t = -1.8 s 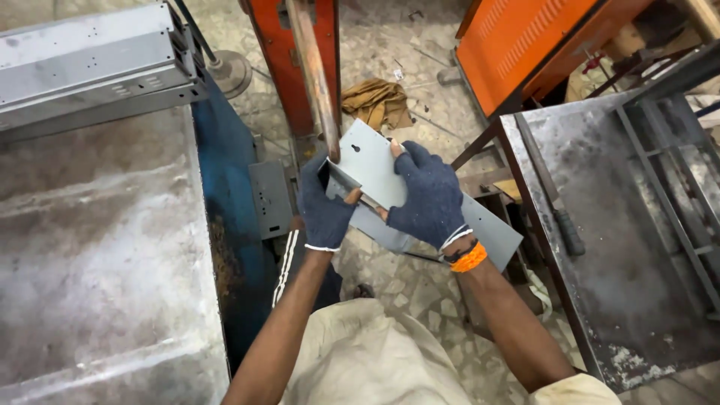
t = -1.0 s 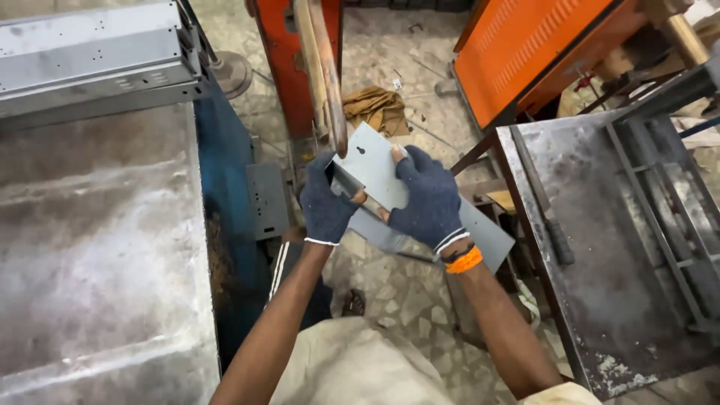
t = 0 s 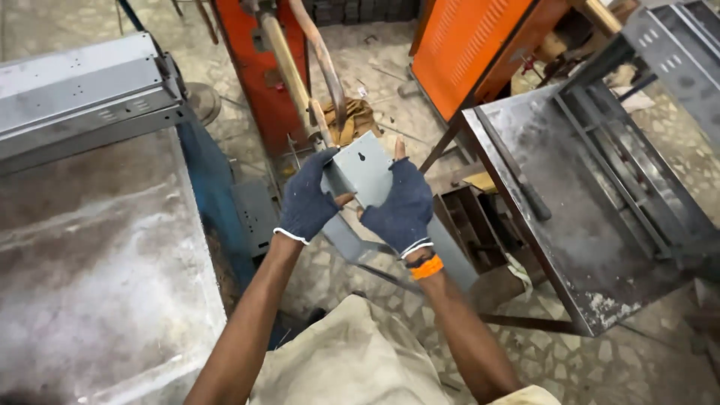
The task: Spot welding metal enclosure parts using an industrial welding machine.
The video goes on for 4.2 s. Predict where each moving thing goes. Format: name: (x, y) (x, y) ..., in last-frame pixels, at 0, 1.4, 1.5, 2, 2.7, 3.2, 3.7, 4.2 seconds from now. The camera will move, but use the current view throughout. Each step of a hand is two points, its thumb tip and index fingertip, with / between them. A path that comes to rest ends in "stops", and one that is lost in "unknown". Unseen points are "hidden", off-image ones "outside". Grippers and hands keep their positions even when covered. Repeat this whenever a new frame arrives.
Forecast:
grey sheet-metal enclosure frame: (369, 197) (500, 207) (501, 211) (501, 196) (491, 173) (477, 187) (434, 200) (433, 203)
small flat metal strip: hidden (478, 140) (500, 154) hidden hidden hidden (486, 137) (477, 145)
left hand: (354, 193)/(333, 148) (468, 149)/(465, 158) (490, 161)/(484, 165) (539, 167)/(550, 154) (557, 208)/(575, 197) (504, 100)/(487, 107) (479, 137)/(464, 156) (471, 148)/(457, 166)
right hand: (359, 205)/(405, 134) (598, 242)/(713, 212) (571, 232)/(634, 206) (526, 246)/(544, 255) (512, 219)/(516, 224) (494, 240)/(503, 240) (485, 251)/(486, 245) (498, 226)/(494, 212)

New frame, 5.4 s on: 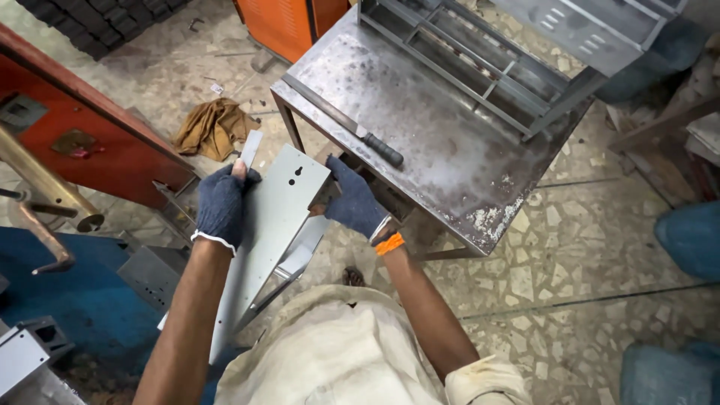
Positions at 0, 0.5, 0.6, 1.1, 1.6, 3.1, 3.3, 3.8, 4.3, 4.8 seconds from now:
grey sheet-metal enclosure frame: (264, 236) (269, 233) (267, 233) (259, 231) (263, 228) (221, 315) (190, 347) (103, 388) (73, 373) (61, 383)
small flat metal strip: (250, 150) (247, 148) (248, 147) (236, 145) (228, 136) (233, 239) (206, 239) (187, 264) (83, 253) (74, 258)
left hand: (239, 161)/(255, 177) (239, 160)/(255, 177) (240, 159)/(256, 174) (227, 158)/(243, 179) (221, 152)/(241, 171) (209, 251)/(183, 255) (156, 292)/(151, 303) (44, 342)/(31, 345) (3, 324)/(5, 318) outside
right hand: (310, 204)/(331, 156) (313, 201)/(337, 160) (317, 201)/(339, 157) (297, 204)/(301, 162) (298, 187)/(311, 147) (231, 250)/(236, 240) (205, 242)/(211, 239) (192, 264)/(186, 258) (87, 257)/(78, 249) (79, 261)/(61, 249)

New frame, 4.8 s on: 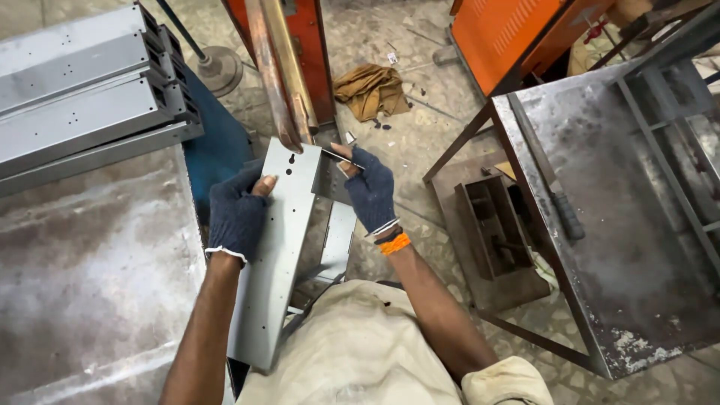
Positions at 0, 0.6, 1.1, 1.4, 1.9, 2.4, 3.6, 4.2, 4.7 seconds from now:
small flat metal strip: (342, 159) (322, 150) (319, 145) (323, 143) (324, 142) (324, 141) hidden hidden hidden
left hand: (272, 178)/(270, 163) (270, 177)/(269, 169) (262, 171)/(261, 161) (260, 163)/(256, 156) (262, 161)/(257, 155) (264, 163)/(261, 160) (266, 165)/(257, 166) (266, 167)/(257, 174) (266, 170)/(258, 167)
right hand: (344, 163)/(338, 147) (319, 147)/(309, 142) (321, 149)/(313, 140) (322, 150)/(315, 135) (322, 147)/(316, 133) (322, 147)/(315, 134) (315, 162)/(312, 134) (305, 173)/(320, 135) (305, 181)/(326, 134)

